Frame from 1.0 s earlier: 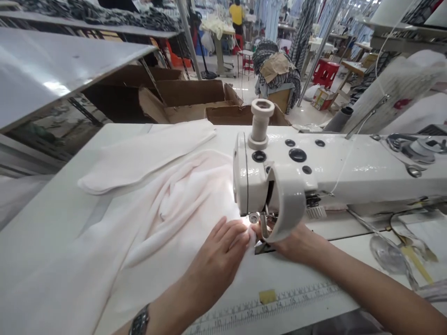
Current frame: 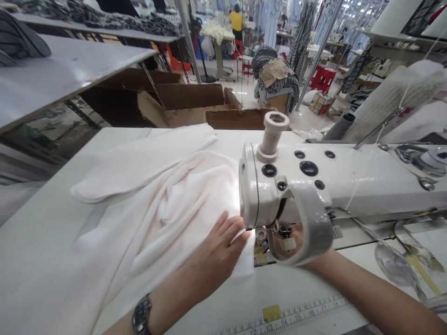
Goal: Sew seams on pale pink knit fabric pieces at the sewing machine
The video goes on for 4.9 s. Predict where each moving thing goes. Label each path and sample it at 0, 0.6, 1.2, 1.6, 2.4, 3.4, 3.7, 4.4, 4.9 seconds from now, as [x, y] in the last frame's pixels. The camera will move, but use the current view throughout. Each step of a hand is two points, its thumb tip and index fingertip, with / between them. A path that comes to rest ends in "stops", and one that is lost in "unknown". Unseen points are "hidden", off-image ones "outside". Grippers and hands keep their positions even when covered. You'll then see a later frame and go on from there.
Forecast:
pale pink knit garment: [171, 223] [154, 237] [158, 238] [154, 234] [146, 254] [175, 320] outside hidden hidden
small thread snips: hidden hidden hidden hidden [249, 332] [257, 291] [260, 280] hidden hidden
left hand: [237, 240]/[250, 239] [237, 235]/[250, 232] [241, 235]/[252, 234] [238, 231]/[253, 228] [222, 260]/[237, 248] [200, 211]/[194, 215] [109, 315]/[122, 281] unknown

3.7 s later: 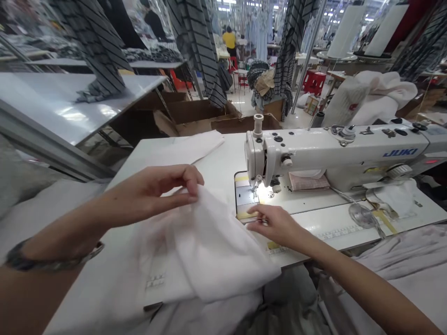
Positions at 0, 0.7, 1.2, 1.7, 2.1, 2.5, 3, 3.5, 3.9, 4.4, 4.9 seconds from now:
pale pink knit garment: [213, 247] outside outside [203, 260] [219, 238] [222, 237] [217, 226] [210, 204] [214, 211] [211, 219] [207, 201]
small thread snips: [260, 218] [234, 219] [231, 283] [269, 301] [265, 263] [262, 232] [266, 237] [270, 226] [273, 228] [274, 222] [271, 214]
left hand: [197, 194]/[194, 194] [73, 290]/[127, 297] unknown
right hand: [249, 229]/[248, 221] [205, 213]/[189, 213] [215, 281]/[200, 292] [254, 322]/[262, 316] unknown

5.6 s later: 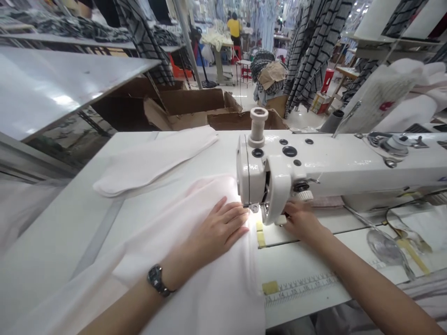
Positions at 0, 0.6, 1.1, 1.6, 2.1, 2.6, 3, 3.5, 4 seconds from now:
pale pink knit garment: [171, 247] [218, 231] [218, 231] [218, 231] [218, 231] [218, 231] [218, 231] [218, 231] [187, 285]
small thread snips: [306, 231] [331, 224] [353, 245] [386, 277] [387, 283] [378, 277] [366, 262] [354, 247] hidden
black smartphone: hidden hidden [315, 200] [338, 240] [340, 246] [336, 242] [324, 211] hidden hidden
small folded pink cloth: [326, 202] [326, 202] [328, 192] [336, 193] [335, 195] [334, 194] [330, 196] [327, 205] [327, 205]
left hand: [247, 227]/[249, 221] [302, 230]/[305, 226] [307, 201]/[302, 197] [313, 198]/[310, 201] [312, 199]/[311, 203] [312, 201]/[308, 201] [313, 206]/[309, 201] [298, 239]/[305, 241] outside/[268, 310]
right hand: [277, 212]/[273, 213] [335, 225]/[330, 211] [320, 202]/[321, 200] [358, 269]/[372, 283] [364, 280]/[373, 287] [354, 271]/[370, 284] [329, 222]/[335, 220] [341, 241]/[341, 245] [289, 316]/[271, 298]

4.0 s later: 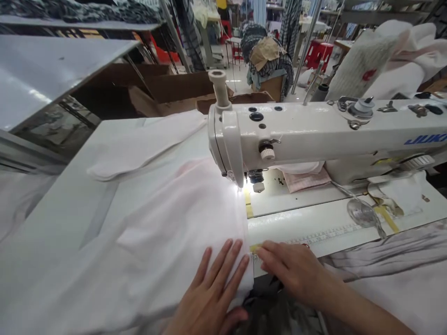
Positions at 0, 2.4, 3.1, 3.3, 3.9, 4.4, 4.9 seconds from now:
pale pink knit garment: [171, 242] [155, 185] [162, 192] [167, 188] [164, 192] [156, 183] [148, 179]
small thread snips: hidden hidden [261, 222] [261, 219] [260, 221] [261, 216] [262, 212]
left hand: [245, 310]/[252, 265] [230, 200]/[236, 201] [235, 216]/[235, 213] [230, 210]/[235, 211] [227, 217]/[241, 211] [225, 207]/[236, 205] [227, 203]/[235, 200]
right hand: [269, 268]/[255, 256] [268, 193]/[268, 196] [256, 210]/[247, 211] [257, 206]/[249, 209] [253, 210]/[241, 207] unknown

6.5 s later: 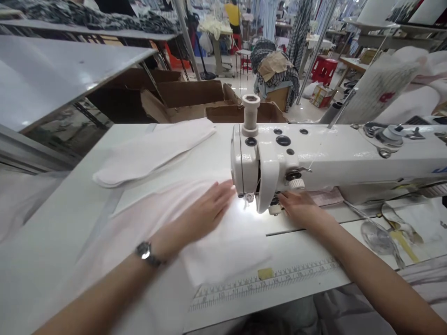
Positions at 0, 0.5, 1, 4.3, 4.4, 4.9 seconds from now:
pale pink knit garment: [178, 242] [184, 253] [188, 246] outside stops
small folded pink cloth: [325, 196] [325, 196] [325, 196] [325, 196] [325, 196] [323, 185]
left hand: [226, 206]/[239, 196] [237, 219]/[250, 212] [236, 211]/[243, 212] unknown
right hand: [287, 203]/[273, 200] [295, 209]/[275, 205] [290, 211]/[281, 213] outside outside [339, 226]/[328, 214]

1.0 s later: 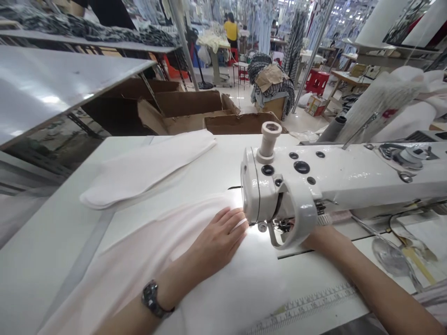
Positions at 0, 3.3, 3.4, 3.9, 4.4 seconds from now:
pale pink knit garment: [185, 270] outside stops
black smartphone: hidden hidden hidden [342, 218] [327, 213]
small folded pink cloth: [339, 217] [339, 217] [339, 217] [329, 199] [331, 202]
right hand: [298, 229]/[288, 231] outside outside [351, 245]/[338, 231] [325, 223]/[328, 214]

